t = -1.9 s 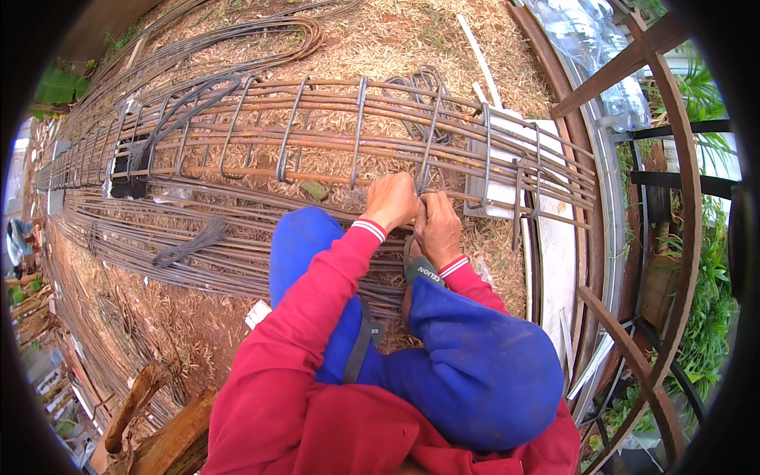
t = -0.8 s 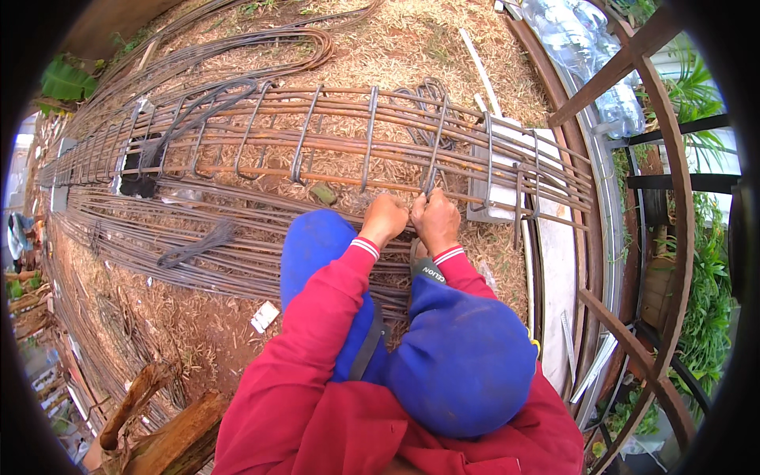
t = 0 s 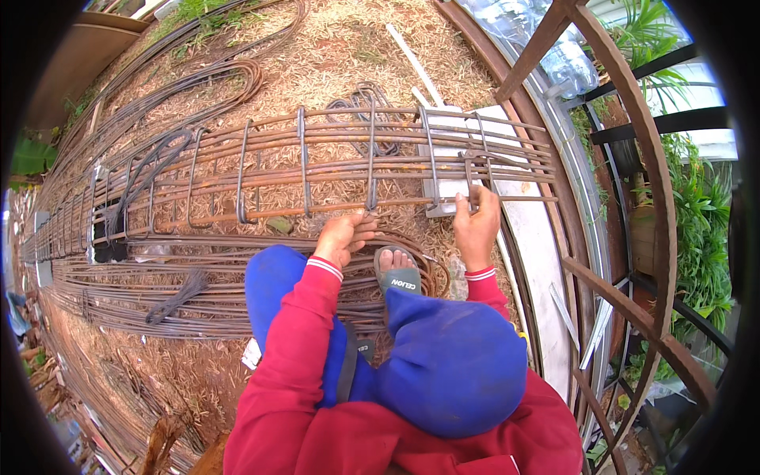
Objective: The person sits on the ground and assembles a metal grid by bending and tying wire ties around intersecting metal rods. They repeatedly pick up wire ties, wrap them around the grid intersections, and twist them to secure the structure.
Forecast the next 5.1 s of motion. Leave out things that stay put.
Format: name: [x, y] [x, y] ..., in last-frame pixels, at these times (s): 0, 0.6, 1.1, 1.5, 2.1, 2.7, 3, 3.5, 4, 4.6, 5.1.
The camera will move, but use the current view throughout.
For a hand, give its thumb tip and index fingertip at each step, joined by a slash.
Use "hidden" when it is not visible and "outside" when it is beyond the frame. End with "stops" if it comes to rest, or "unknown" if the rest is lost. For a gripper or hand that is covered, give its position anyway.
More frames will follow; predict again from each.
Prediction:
long steel tying pincers: [470, 185] [526, 166] [429, 205] [401, 261] [390, 263] [393, 257] [388, 261] [403, 248] [397, 256] [404, 250] [405, 246]
left hand: [359, 212]/[371, 217] [358, 242]/[357, 241] [425, 243]/[427, 236] [393, 274]/[404, 274] [389, 271]/[401, 269] [379, 249]/[390, 271] [394, 220]/[401, 243] [399, 216]/[406, 229] [396, 225]/[403, 239] [388, 205]/[375, 207] [369, 109]/[357, 119]
right hand: [455, 199]/[465, 191] [520, 180]/[519, 176] [455, 232]/[438, 223] [397, 260]/[398, 263] [380, 258]/[392, 262] [385, 252]/[390, 260] [387, 253]/[385, 252] [416, 261]/[420, 252] [397, 272]/[398, 277] [418, 273]/[426, 256] [420, 274]/[428, 260]

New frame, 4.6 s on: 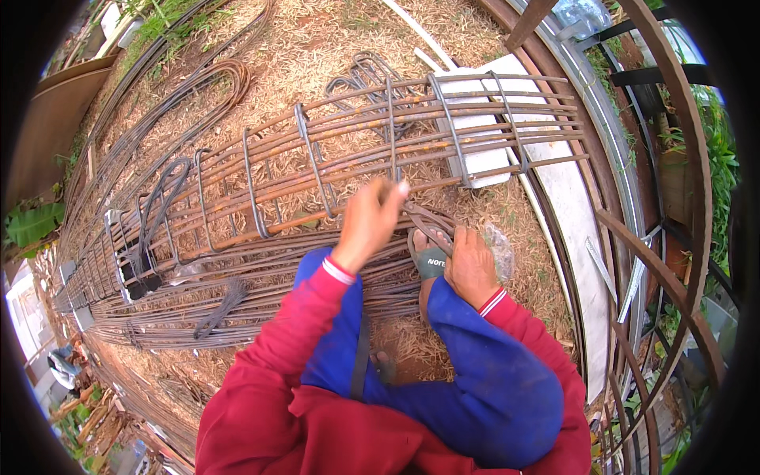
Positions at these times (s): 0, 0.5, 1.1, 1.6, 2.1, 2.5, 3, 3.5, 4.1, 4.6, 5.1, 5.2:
long steel tying pincers: [437, 232] [437, 228] [439, 229] [444, 225] [432, 240] [431, 247] [436, 238] [437, 239] [452, 219] [448, 223] [436, 239] [438, 234]
left hand: [414, 192]/[399, 195] [371, 85]/[361, 97] [371, 81]/[365, 96] stops
right hand: [454, 254]/[460, 236] [456, 256]/[463, 241] [460, 251]/[464, 235] [461, 242]/[462, 230] [435, 256]/[429, 269] [433, 255]/[431, 270] [436, 250]/[434, 241] [437, 272]/[443, 252] [469, 220]/[475, 214] [458, 229]/[465, 225] [437, 267]/[446, 259] [445, 267]/[453, 245]

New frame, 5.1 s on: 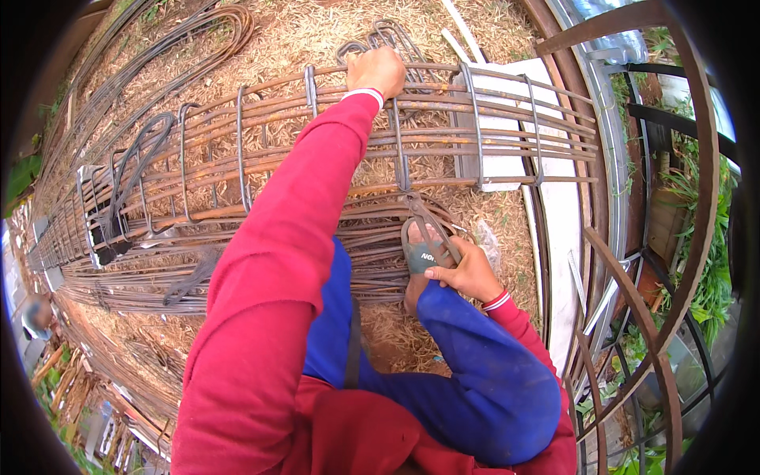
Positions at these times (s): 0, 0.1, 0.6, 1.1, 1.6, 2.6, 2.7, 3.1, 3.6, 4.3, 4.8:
long steel tying pincers: [435, 235] [437, 230] [446, 225] [450, 219] [434, 236] [431, 238] [431, 238] [430, 232] [430, 234] [431, 239] [508, 198]
left hand: [397, 54]/[387, 68] [394, 56]/[387, 67] [394, 61]/[388, 68] [394, 57]/[387, 68] [393, 54]/[386, 66] [423, 199]/[433, 219] [424, 200]/[432, 219] [427, 203]/[434, 217] [435, 200]/[434, 224] [430, 212]/[432, 222] [432, 249]/[436, 244]
right hand: [432, 265]/[441, 257] [439, 266]/[450, 243] [465, 248]/[476, 217] [467, 225]/[474, 220] [433, 259]/[432, 271] [424, 272]/[430, 246] [427, 277]/[444, 236] [425, 255]/[438, 231] [420, 270]/[428, 244] [432, 264]/[430, 263] [491, 220]/[488, 219]

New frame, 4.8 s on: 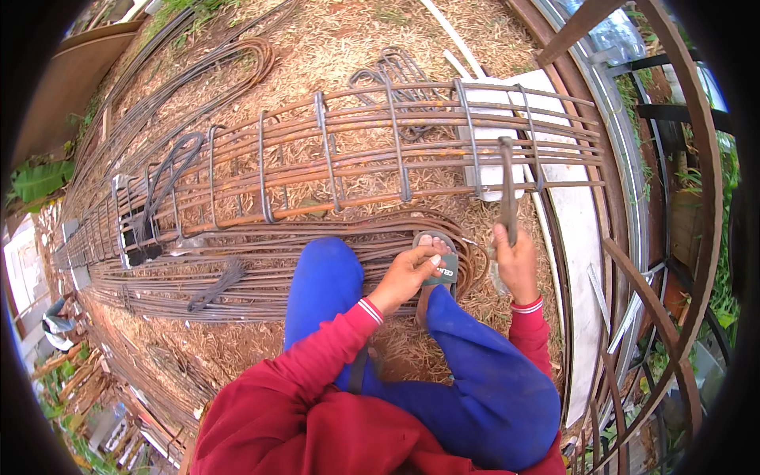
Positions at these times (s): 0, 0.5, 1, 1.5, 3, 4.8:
long steel tying pincers: [508, 204] [503, 148] stops
folded bundle of gray tie wire: [217, 289] [217, 289] [220, 292] [220, 293] [228, 363] [186, 293]
left hand: [437, 259]/[444, 255] [251, 279]/[235, 264] [244, 293]/[233, 281] [244, 290]/[232, 267] [201, 343]/[206, 345] [166, 274]/[177, 278]
right hand: [494, 227]/[494, 229] [502, 246]/[506, 235] [487, 255]/[486, 249] [508, 239]/[507, 232] unknown

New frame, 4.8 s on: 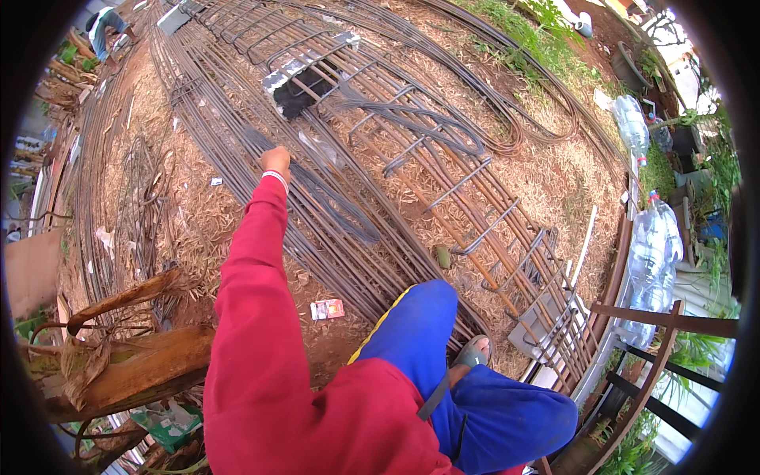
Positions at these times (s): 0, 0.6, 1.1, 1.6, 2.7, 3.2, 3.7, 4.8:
folded bundle of gray tie wire: [311, 186] [374, 184] stops
looped bundle of gray tie wire: [413, 119] [413, 119] [432, 120] [496, 274] [426, 276] [425, 278] [428, 272] [427, 269]
left hand: [284, 139]/[278, 152] [386, 120]/[395, 101] [396, 115]/[416, 102] [445, 243]/[444, 206] [427, 223]/[443, 221] [430, 230]/[459, 224] stops

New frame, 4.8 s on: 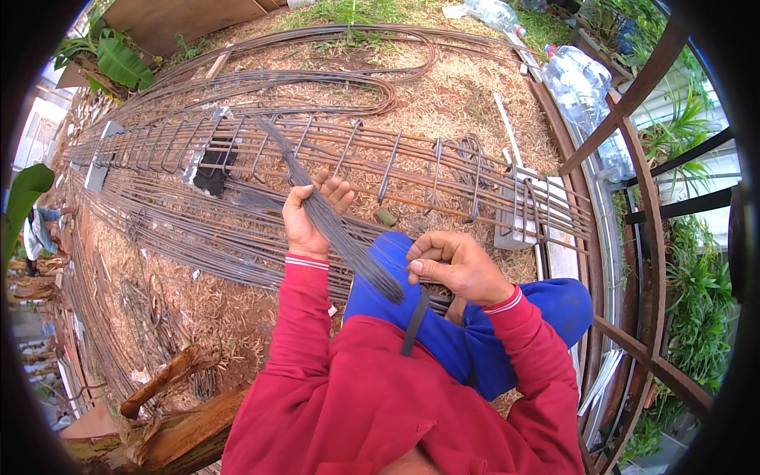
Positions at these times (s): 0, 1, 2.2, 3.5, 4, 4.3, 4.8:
looped bundle of gray tie wire: [325, 218] [327, 219] [333, 220] [361, 210] [363, 210] [370, 203] [308, 168]
thin strands of tie wire: hidden hidden hidden [468, 235] [498, 218] [532, 214] [645, 273]
left hand: [306, 190]/[324, 170] [308, 189]/[328, 172] [313, 187]/[331, 176] [297, 163]/[305, 167] [298, 162]/[303, 166] [297, 158]/[302, 163] [251, 170]/[250, 173]
right hand: [412, 266]/[409, 268] [411, 292]/[409, 282] [423, 280]/[422, 272] [484, 238]/[477, 246] [541, 224]/[529, 225] [592, 211]/[581, 217] [673, 281]/[667, 275]

